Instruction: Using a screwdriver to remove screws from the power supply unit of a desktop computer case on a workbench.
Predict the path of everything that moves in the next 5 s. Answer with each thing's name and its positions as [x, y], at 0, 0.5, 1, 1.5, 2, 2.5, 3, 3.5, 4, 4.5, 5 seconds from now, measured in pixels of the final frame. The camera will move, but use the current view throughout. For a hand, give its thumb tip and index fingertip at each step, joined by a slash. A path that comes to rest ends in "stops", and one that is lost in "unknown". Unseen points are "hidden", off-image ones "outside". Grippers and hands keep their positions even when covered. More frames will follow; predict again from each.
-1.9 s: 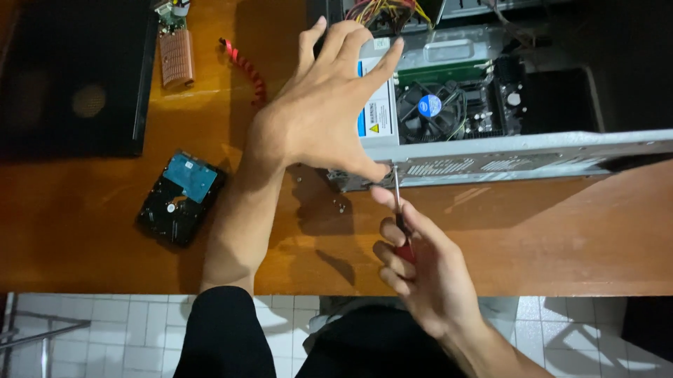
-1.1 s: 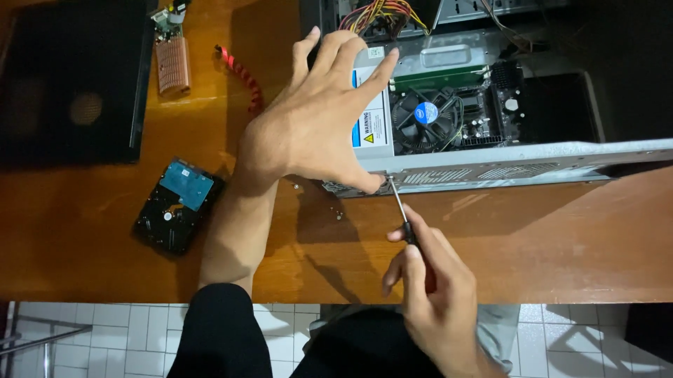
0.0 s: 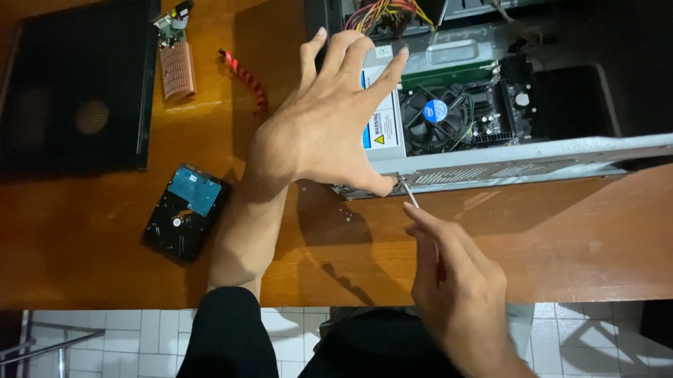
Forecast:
red and black screwdriver: [423, 220] [428, 230] [416, 225] [425, 231] [393, 234] [413, 233] [410, 234] [422, 224] [427, 227] [430, 230] [441, 220]
right hand: [421, 235]/[409, 207] [423, 255]/[428, 208] [413, 225]/[402, 208] [407, 229]/[386, 190] [393, 217]/[375, 229] [428, 231]/[426, 198] [421, 236]/[401, 214] [424, 227]/[419, 217] [414, 237]/[415, 204] [456, 236]/[417, 217] [429, 240]/[433, 197]

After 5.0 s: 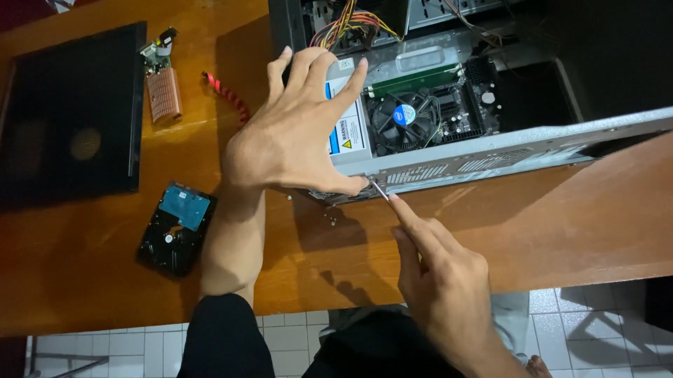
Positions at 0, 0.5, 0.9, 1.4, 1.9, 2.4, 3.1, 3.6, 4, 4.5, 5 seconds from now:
red and black screwdriver: [405, 215] [389, 227] [404, 222] [396, 227] [411, 219] [399, 223] [396, 216] [405, 225] [402, 225] [395, 227] [401, 226]
right hand: [397, 236]/[394, 194] [395, 224]/[367, 205] [397, 230]/[401, 211] [392, 253]/[396, 225] [412, 232]/[421, 221] [407, 227]/[378, 215] [394, 233]/[374, 226] [410, 250]/[394, 202] [397, 247]/[396, 209] [388, 234]/[366, 224] [396, 241]/[390, 208]

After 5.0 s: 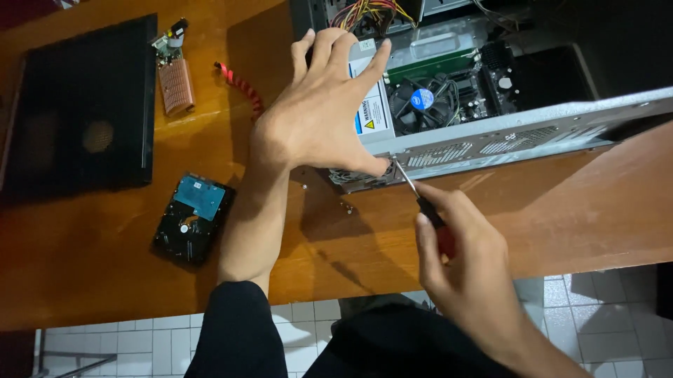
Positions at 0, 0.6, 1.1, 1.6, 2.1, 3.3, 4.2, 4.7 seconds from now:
red and black screwdriver: [425, 205] [417, 211] [414, 208] [414, 208] [419, 225] [451, 248] [440, 263] [428, 265]
small silver screw: [304, 186] [304, 186] [304, 186] [304, 186] [304, 186] hidden [407, 240] [404, 248]
left hand: [387, 173]/[389, 43] [385, 171]/[391, 45] [390, 175]/[387, 47] [389, 171]/[389, 46] [393, 178]/[398, 30] [333, 222]/[329, 223] [413, 245]/[406, 238] [402, 256]/[399, 247]
right hand: [420, 220]/[413, 188] [427, 204]/[406, 200] [410, 214]/[400, 176] [400, 205]/[405, 182] [425, 207]/[410, 214] [450, 255]/[434, 237] [442, 269]/[425, 254] [425, 270]/[415, 260]

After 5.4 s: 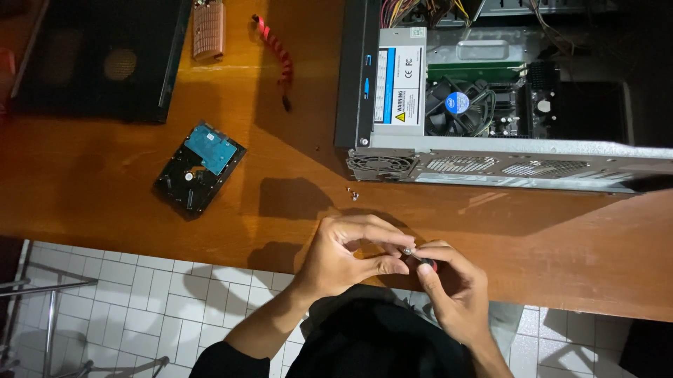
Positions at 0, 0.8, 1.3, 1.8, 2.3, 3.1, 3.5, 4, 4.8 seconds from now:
red and black screwdriver: [423, 261] [429, 238] [421, 222] [415, 218] [412, 216] [409, 219] [413, 221] [417, 218] [419, 218]
small silver screw: [407, 252] [418, 200] [409, 185] stops
left hand: [407, 274]/[412, 241] [416, 99]/[423, 24] [465, 69]/[461, 23] [464, 68]/[457, 22] [471, 85]/[445, 20] [473, 77]/[434, 29] [470, 73]/[420, 55] [474, 76]/[415, 62] [475, 73]/[422, 56]
right hand: [420, 265]/[412, 255] [426, 244]/[420, 237] [415, 225]/[411, 223] [410, 221]/[408, 220] [416, 210]/[397, 210] [406, 217]/[396, 206] [401, 217]/[403, 209] [411, 214]/[415, 204] [412, 213]/[408, 204]

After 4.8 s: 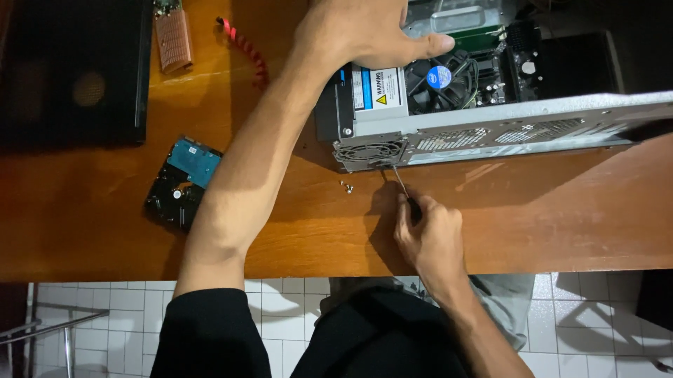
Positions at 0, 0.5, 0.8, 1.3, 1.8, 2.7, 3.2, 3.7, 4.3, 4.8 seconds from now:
left hand: [447, 45]/[390, 36] [448, 43]/[389, 37] [448, 44]/[393, 36] [445, 47]/[385, 42] [448, 49]/[380, 52] [445, 44]/[385, 43] [442, 45]/[388, 41] [441, 44]/[380, 47] [441, 44]/[393, 28] [437, 50]/[385, 32]
right hand: [404, 199]/[400, 190] [402, 225]/[405, 190] [415, 210]/[417, 194] [407, 201]/[416, 206] [404, 203]/[416, 203] [395, 198]/[402, 190] [403, 211]/[409, 192] [406, 210]/[421, 200] [402, 206]/[418, 205] [405, 201]/[418, 206]

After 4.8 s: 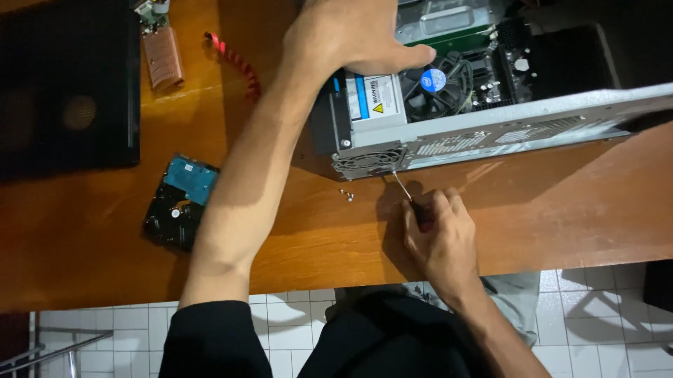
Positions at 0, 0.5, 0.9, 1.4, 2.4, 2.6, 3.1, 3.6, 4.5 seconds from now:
red and black screwdriver: [415, 207] [416, 207] [409, 206] [416, 204] [428, 197] [421, 201] [417, 207] [422, 207] [423, 203]
left hand: [429, 56]/[375, 40] [430, 53]/[373, 51] [428, 51]/[374, 44] [430, 49]/[381, 33] [429, 50]/[372, 54] [428, 50]/[372, 52] [431, 49]/[366, 59] [431, 49]/[366, 59] [431, 48]/[372, 46]
right hand: [406, 208]/[420, 212] [403, 201]/[407, 202] [395, 209]/[399, 186] [404, 199]/[403, 190] [425, 208]/[430, 188] [420, 211]/[434, 204] [421, 216]/[432, 226] [421, 218]/[435, 222] [420, 216]/[422, 197]

